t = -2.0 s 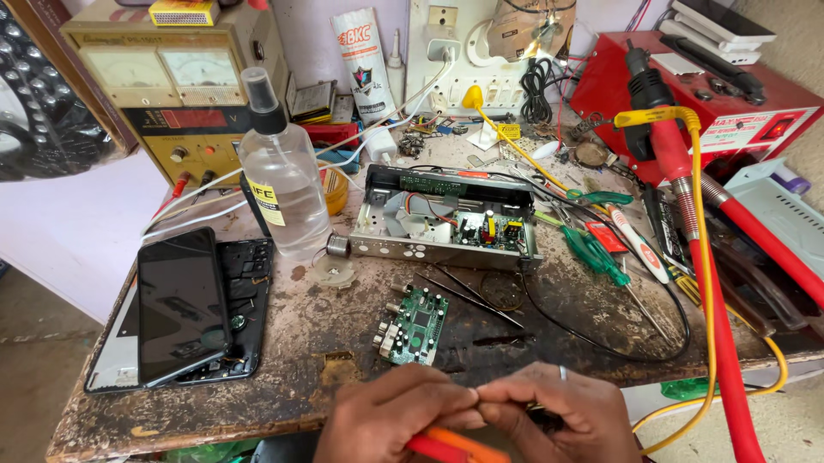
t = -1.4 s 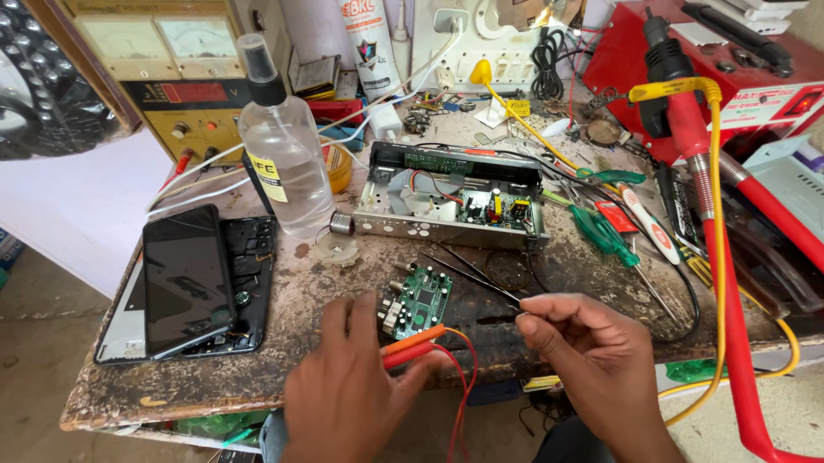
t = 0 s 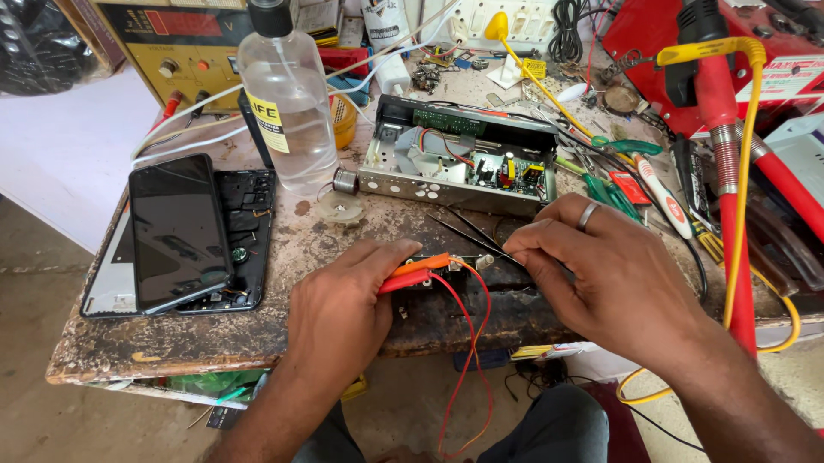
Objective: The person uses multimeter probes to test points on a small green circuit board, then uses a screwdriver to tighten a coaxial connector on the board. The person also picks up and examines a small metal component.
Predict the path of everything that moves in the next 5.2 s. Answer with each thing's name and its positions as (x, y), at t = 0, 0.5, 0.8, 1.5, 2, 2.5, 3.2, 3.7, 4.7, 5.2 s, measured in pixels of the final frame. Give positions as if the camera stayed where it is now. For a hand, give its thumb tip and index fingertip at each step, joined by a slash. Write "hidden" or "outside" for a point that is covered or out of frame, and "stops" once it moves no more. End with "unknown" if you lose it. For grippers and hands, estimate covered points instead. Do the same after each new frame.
small green circuit board: (444, 265) (437, 260) (438, 260) (439, 263) (435, 258) (432, 257) (406, 256) (403, 240) (403, 233) (403, 233)
red multimeter probe: (403, 280) (398, 276) (402, 274) (393, 278) (372, 271) (360, 272) (326, 265) (315, 227) (349, 318) (353, 331)
orange multimeter probe: (422, 265) (418, 259) (422, 258) (411, 261) (388, 254) (375, 255) (345, 247) (339, 221) (383, 326) (361, 296)
tiny metal pin: (498, 255) (484, 253) (487, 252) hidden hidden hidden (432, 249) (445, 240) (439, 295) (428, 302)
left hand: (376, 290)/(410, 243) (369, 284)/(402, 238) (370, 284)/(406, 236) (358, 289)/(393, 238) (336, 280)/(364, 239) (319, 278)/(350, 237) (297, 274)/(329, 244) (324, 250)/(327, 208) (417, 302)/(415, 280) (414, 297)/(405, 304)
right hand: (524, 261)/(519, 243) (508, 256)/(504, 240) (509, 258)/(505, 239) (496, 264)/(493, 248) (456, 263)/(455, 238) (455, 272)/(431, 237) (448, 258)/(443, 236) (460, 251)/(461, 235) (453, 308)/(461, 288) (449, 322)/(461, 292)

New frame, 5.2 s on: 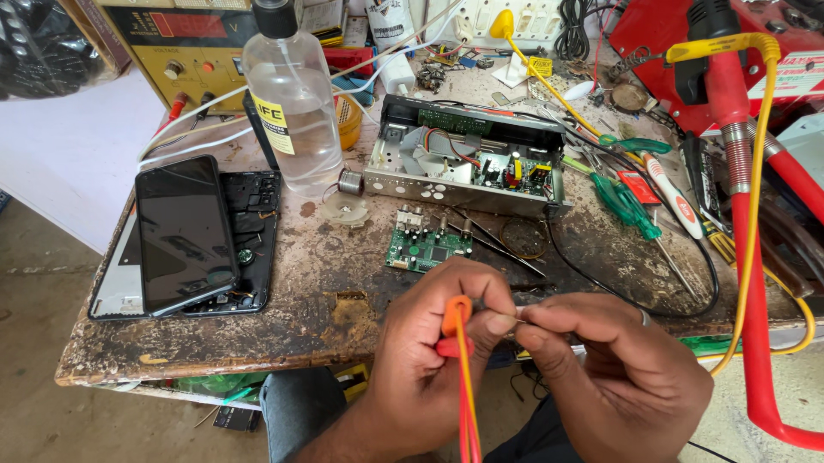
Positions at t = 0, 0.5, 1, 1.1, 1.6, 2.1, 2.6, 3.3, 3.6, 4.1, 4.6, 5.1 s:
small green circuit board: (427, 244) (427, 244) (427, 244) (427, 244) (427, 244) (427, 244) (427, 244) (425, 225) (417, 213) (397, 202) (401, 218) (394, 227)
red multimeter probe: (451, 347) (467, 314) (504, 297) (497, 277) (491, 285) (516, 313) (462, 247) (435, 210) (395, 186) (353, 149) (346, 197) (349, 242)
orange multimeter probe: (456, 313) (499, 292) (514, 273) (525, 251) (510, 267) (531, 295) (471, 227) (466, 204) (427, 182) (378, 135) (379, 184) (389, 242)
tiny metal pin: (518, 318) (541, 307) (556, 294) (559, 291) (572, 280) (552, 273) (559, 231) hidden hidden hidden hidden hidden
left hand: (511, 313)/(500, 320) (527, 302)/(522, 294) (524, 277)/(530, 261) (538, 272)/(538, 266) (569, 273)/(561, 266) (548, 268)/(542, 266) (496, 245)/(422, 199) (450, 216)/(420, 151) (405, 193)/(373, 129) (348, 157)/(324, 104) (348, 204)/(313, 136) (382, 270)/(368, 161)
right hand: (532, 336)/(548, 307) (556, 322)/(570, 300) (574, 293)/(568, 275) (572, 288)/(566, 272) (590, 293)/(578, 283) (567, 284)/(559, 274) (590, 226)/(588, 229) (614, 182)/(624, 159) (558, 53)/(570, 43) outside outside (565, 202)/(553, 193)

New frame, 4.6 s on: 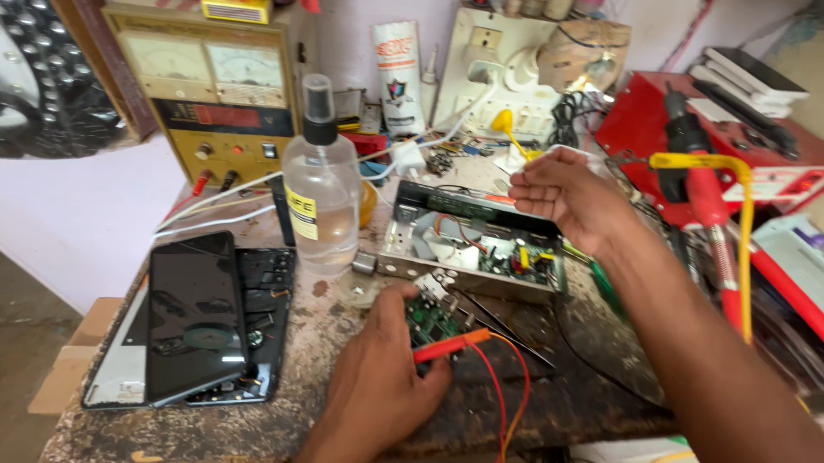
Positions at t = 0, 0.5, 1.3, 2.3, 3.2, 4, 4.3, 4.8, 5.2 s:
small green circuit board: (435, 316) (459, 359) (443, 339) (447, 341) (437, 331) (430, 336) (427, 334) (424, 330) (420, 329)
red multimeter probe: (438, 350) (467, 418) (443, 358) (439, 357) (425, 347) (412, 352) (406, 348) (404, 342) (399, 342)
orange multimeter probe: (469, 338) (503, 418) (476, 363) (477, 352) (461, 341) (449, 345) (444, 343) (442, 335) (437, 336)
thin metal wire piece: hidden (624, 367) (548, 349) (531, 351) (508, 345) (504, 352) (496, 346) (493, 343) (488, 345)
left hand: (440, 357)/(405, 289) (495, 444)/(483, 342) (478, 382)/(469, 330) (475, 374)/(460, 337) (455, 364)/(441, 325) (438, 367)/(428, 321) (428, 363)/(420, 315) (427, 356)/(418, 316) (421, 356)/(411, 314)
right hand: (535, 168)/(533, 166) (651, 372)/(637, 361) (550, 356)/(554, 343) (535, 354)/(540, 341) (507, 357)/(516, 349) (495, 350)/(490, 343) (486, 347)/(483, 342) (484, 344)/(479, 337) (475, 345)/(472, 340)

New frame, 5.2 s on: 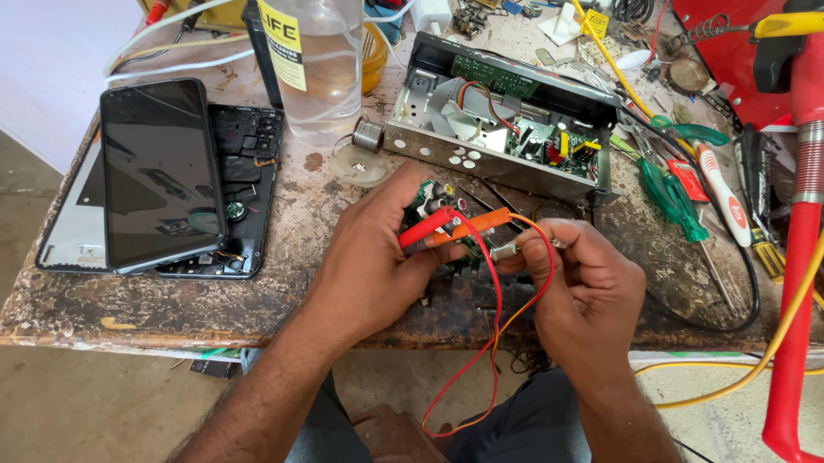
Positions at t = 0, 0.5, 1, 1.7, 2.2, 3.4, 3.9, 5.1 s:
small green circuit board: (447, 220) (474, 275) (499, 306) (483, 292) (524, 286) (473, 315) (653, 287) (634, 370)
red multimeter probe: (425, 228) (441, 263) (457, 294) (453, 286) (461, 275) (367, 312) (481, 322) outside
orange multimeter probe: (479, 224) (473, 221) (472, 223) (517, 225) (702, 267) hidden (537, 294) (537, 294)
thin metal wire piece: (546, 243) (581, 272) (715, 260) hidden hidden hidden hidden hidden
left hand: (453, 249)/(447, 189) (480, 297)/(461, 230) (501, 336)/(487, 255) (499, 336)/(479, 244) (499, 308)/(468, 284) (390, 329)/(429, 261) (475, 297)/(438, 214) outside/(639, 415)
right hand: (527, 242)/(524, 235) (561, 306)/(558, 241) (719, 279)/(716, 224) (686, 350)/(704, 310) outside (567, 361)/(596, 320) (774, 329)/outside (695, 405)/(783, 374)

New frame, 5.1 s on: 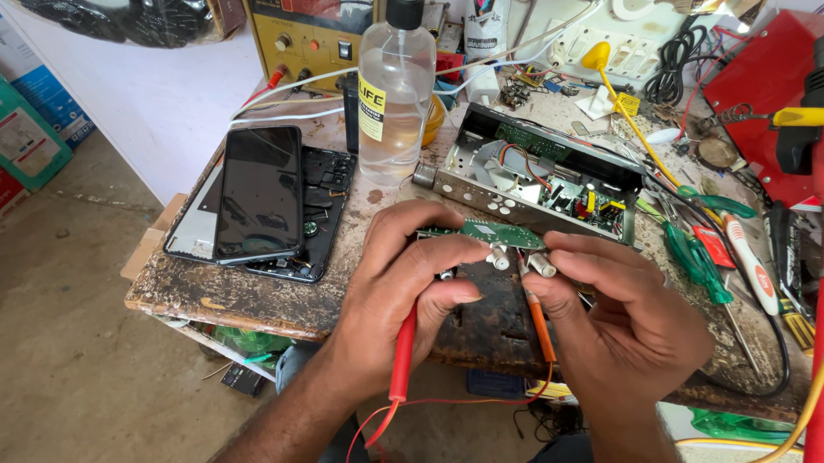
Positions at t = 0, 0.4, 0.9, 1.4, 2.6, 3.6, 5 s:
small green circuit board: (487, 242) (497, 247) (501, 255) (501, 247) (441, 228) (425, 225) hidden
red multimeter probe: (404, 350) (415, 368) (418, 367) (417, 347) (419, 270) (420, 242) (402, 233)
black tweezers: hidden hidden hidden hidden (525, 234) (545, 210) (517, 183)
left hand: (479, 296)/(477, 247) (489, 309)/(487, 256) (492, 314)/(485, 259) (489, 296)/(485, 250) (447, 249)/(461, 216) (445, 239)/(430, 195) (419, 238)/(424, 218)
right hand: (533, 283)/(566, 261) (548, 282)/(588, 276) (549, 280)/(567, 287) (548, 284)/(627, 298) (546, 251)/(560, 251) (530, 188)/(545, 181) (458, 210)/(462, 199)

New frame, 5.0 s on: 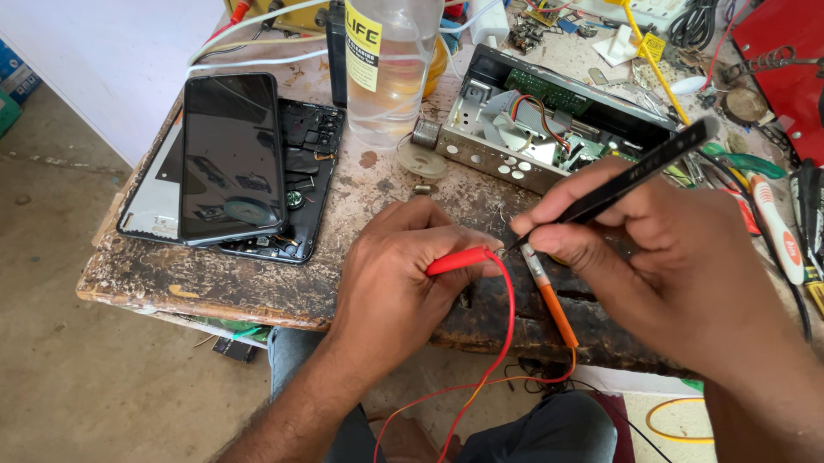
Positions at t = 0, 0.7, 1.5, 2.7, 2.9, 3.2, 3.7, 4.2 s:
red multimeter probe: (457, 261) (457, 247) (455, 238) (469, 229) (465, 231) (471, 254) (468, 265) (481, 302)
black tweezers: (615, 188) (608, 196) (602, 192) (607, 189) (605, 164) (599, 194) (589, 245) (647, 252)
left hand: (480, 267)/(490, 242) (477, 257)/(492, 237) (473, 242)/(487, 223) (472, 227)/(482, 198) (470, 224)/(478, 201) (485, 250)/(488, 231) (481, 262)/(488, 249) (502, 317)/(503, 303)
right hand: (548, 236)/(552, 219) (522, 236)/(539, 212) (512, 227)/(524, 206) (517, 212)/(528, 198) (513, 203)/(524, 187) (522, 236)/(527, 224) (516, 249)/(520, 240) (569, 293)/(580, 252)

